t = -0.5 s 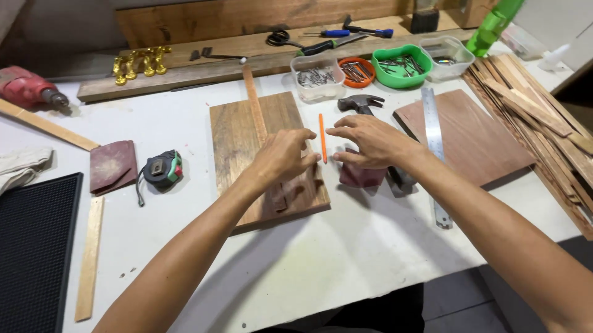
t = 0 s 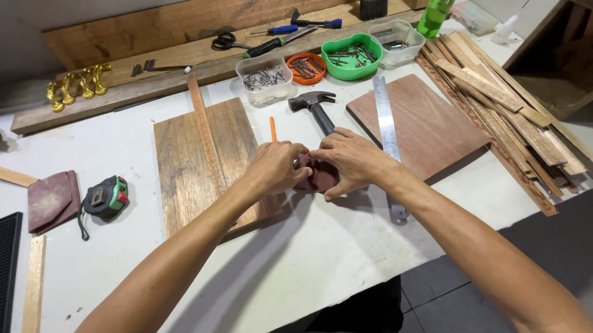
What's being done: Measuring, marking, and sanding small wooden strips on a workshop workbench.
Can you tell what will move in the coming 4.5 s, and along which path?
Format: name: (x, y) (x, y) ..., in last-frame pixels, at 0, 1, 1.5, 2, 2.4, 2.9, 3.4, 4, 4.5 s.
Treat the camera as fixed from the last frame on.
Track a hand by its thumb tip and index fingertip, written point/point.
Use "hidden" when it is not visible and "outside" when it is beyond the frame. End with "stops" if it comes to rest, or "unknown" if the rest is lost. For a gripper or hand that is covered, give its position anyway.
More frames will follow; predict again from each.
folded maroon sandpaper piece: (317, 175) (184, 165) (141, 184) (175, 176) (193, 163) (197, 139) (207, 168) (211, 152) (210, 157)
left hand: (309, 171)/(303, 158) (179, 178)/(179, 170) (146, 194)/(138, 182) (173, 175)/(179, 164) (209, 167)/(194, 164) (208, 142)/(197, 143) (205, 170)/(207, 164) (204, 162)/(208, 151) (212, 166)/(209, 160)
right hand: (329, 200)/(313, 152) (210, 146)/(225, 142) (160, 177)/(158, 173) (194, 179)/(195, 169) (221, 191)/(202, 138) (216, 194)/(207, 130) (221, 197)/(215, 137) (223, 198)/(217, 127) (221, 195)/(211, 134)

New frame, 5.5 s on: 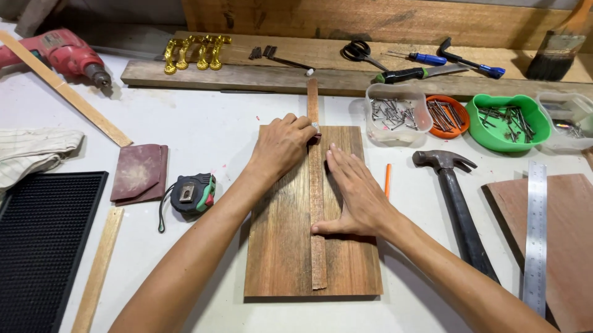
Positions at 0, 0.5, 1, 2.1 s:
folded maroon sandpaper piece: (313, 135) (318, 203) (322, 197) (312, 195)
left hand: (309, 135)/(312, 134) (313, 211)/(314, 203) (313, 204)/(317, 196) (302, 196)/(296, 196)
right hand: (313, 232)/(332, 151) (315, 237)/(318, 169) (317, 242)/(323, 165) (317, 242)/(319, 179)

